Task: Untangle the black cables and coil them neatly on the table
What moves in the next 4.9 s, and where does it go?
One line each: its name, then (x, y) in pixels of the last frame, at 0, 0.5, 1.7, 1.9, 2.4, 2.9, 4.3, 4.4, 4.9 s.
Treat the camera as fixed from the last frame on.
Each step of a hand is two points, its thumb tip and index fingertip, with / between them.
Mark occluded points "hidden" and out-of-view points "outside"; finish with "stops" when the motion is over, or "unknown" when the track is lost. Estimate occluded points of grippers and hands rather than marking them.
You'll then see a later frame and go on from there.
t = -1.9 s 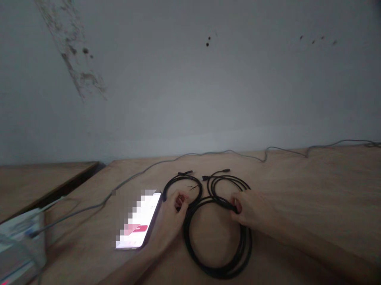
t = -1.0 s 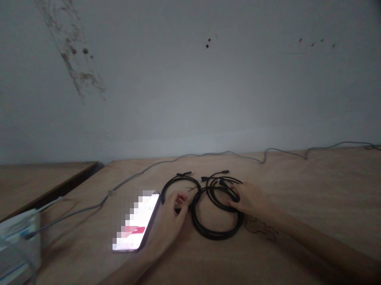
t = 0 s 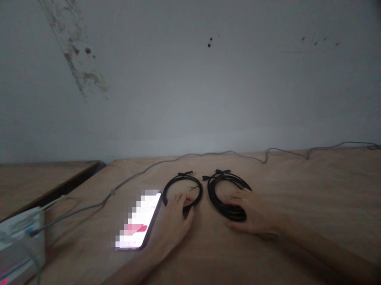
coiled black cable: (230, 196) (229, 187) stops
coiled black cable: (183, 193) (184, 194) (201, 218) (200, 218) (204, 224) (204, 224) (215, 245) stops
thin black twist tie: (195, 188) (196, 188) (207, 205) (207, 205) (211, 209) (212, 209) (221, 209) (224, 208) (229, 208)
left hand: (191, 207)/(194, 203) (192, 210)/(197, 206) (193, 210)/(192, 204) (192, 211)/(190, 204) (193, 216)/(194, 208) (194, 211)/(194, 207) (197, 216)/(198, 211) stops
right hand: (230, 222)/(225, 204) (233, 208)/(225, 202) (242, 206)/(235, 205) (242, 207)/(236, 207) (243, 205)/(238, 205) (242, 208)/(237, 209) (224, 211)/(221, 214) (226, 207)/(224, 211) (229, 202)/(231, 208)

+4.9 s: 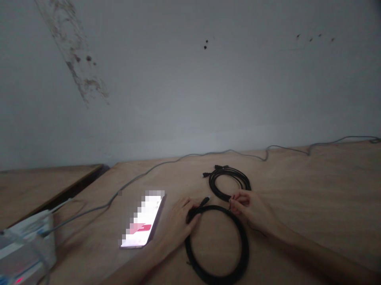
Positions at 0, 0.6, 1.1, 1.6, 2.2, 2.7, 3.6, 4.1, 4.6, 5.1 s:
right hand: (229, 200)/(232, 206) (231, 207)/(228, 201) (231, 201)/(227, 200) (235, 208)/(228, 204) (237, 203)/(232, 205) (238, 206)/(235, 210) unknown

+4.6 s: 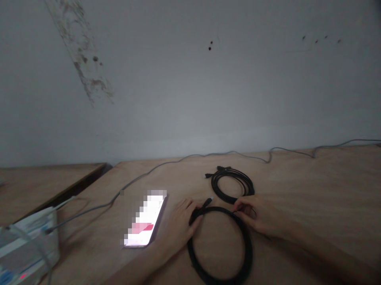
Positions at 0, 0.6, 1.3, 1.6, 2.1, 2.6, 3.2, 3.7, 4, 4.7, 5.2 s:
right hand: (238, 214)/(235, 215) (237, 214)/(235, 215) (239, 210)/(233, 216) (239, 211)/(233, 215) (231, 206)/(239, 214) (236, 210)/(234, 213) (246, 214)/(234, 218) (232, 207)/(237, 210) (234, 209)/(234, 211) (234, 210)/(231, 211) (236, 202)/(233, 204)

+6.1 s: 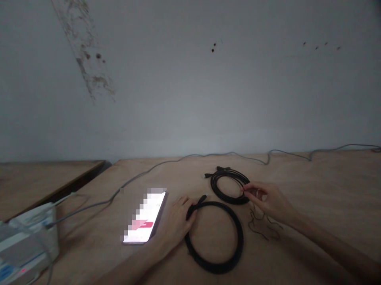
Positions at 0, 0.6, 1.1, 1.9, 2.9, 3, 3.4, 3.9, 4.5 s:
coiled black cable: (214, 236) (212, 231) (209, 222) (209, 232) (214, 227) (214, 226) (217, 240) stops
thin black twist tie: (242, 192) (247, 218) (246, 220) (246, 220) hidden hidden hidden hidden hidden
left hand: (195, 210)/(198, 208) (191, 209)/(191, 207) (196, 208)/(190, 215) (193, 210)/(189, 215) (201, 213)/(202, 205) (202, 215)/(203, 203) (201, 214)/(203, 209) (200, 216)/(207, 205) (199, 215)/(206, 205)
right hand: (246, 192)/(242, 192) (242, 211)/(236, 212) (246, 213)/(240, 216) (247, 217)/(238, 220) (243, 217)/(235, 212) (243, 215)/(234, 212) (241, 214)/(236, 216) (246, 213)/(236, 217) (239, 210)/(244, 216)

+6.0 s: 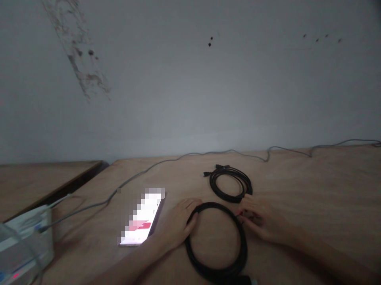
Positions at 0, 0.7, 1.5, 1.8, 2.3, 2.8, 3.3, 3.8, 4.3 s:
thin black twist tie: (239, 215) (239, 217) (237, 211) (236, 211) (236, 209) (234, 210) (234, 210) (238, 217) (239, 217)
right hand: (242, 216)/(239, 220) (244, 217)/(238, 223) (241, 215)/(239, 222) (237, 209)/(234, 214) (234, 208)/(236, 213) (235, 210)/(233, 209) (237, 212)/(233, 211) (244, 216)/(238, 222) (241, 218)/(233, 212)

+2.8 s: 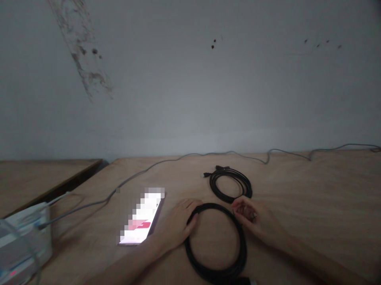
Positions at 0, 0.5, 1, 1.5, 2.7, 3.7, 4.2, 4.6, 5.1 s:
coiled black cable: (215, 242) (216, 243) (216, 243) (216, 243) (216, 240) (208, 236) (208, 238) (210, 231) (222, 248)
thin black twist tie: (234, 211) (234, 211) (238, 218) (239, 218) (244, 216) (249, 215) (255, 219) hidden hidden
left hand: (197, 216)/(205, 205) (197, 216)/(204, 205) (197, 216)/(205, 206) (197, 216)/(205, 206) (196, 215)/(204, 204) (194, 211)/(196, 207) (184, 215)/(190, 206) (192, 213)/(187, 215) (198, 208)/(188, 226)
right hand: (235, 211)/(233, 210) (237, 213)/(233, 212) (244, 217)/(238, 223) (241, 220)/(233, 213) (247, 207)/(243, 209) (255, 219)/(253, 217) (259, 213)/(262, 216) (246, 212)/(248, 214) (240, 225)/(237, 220)

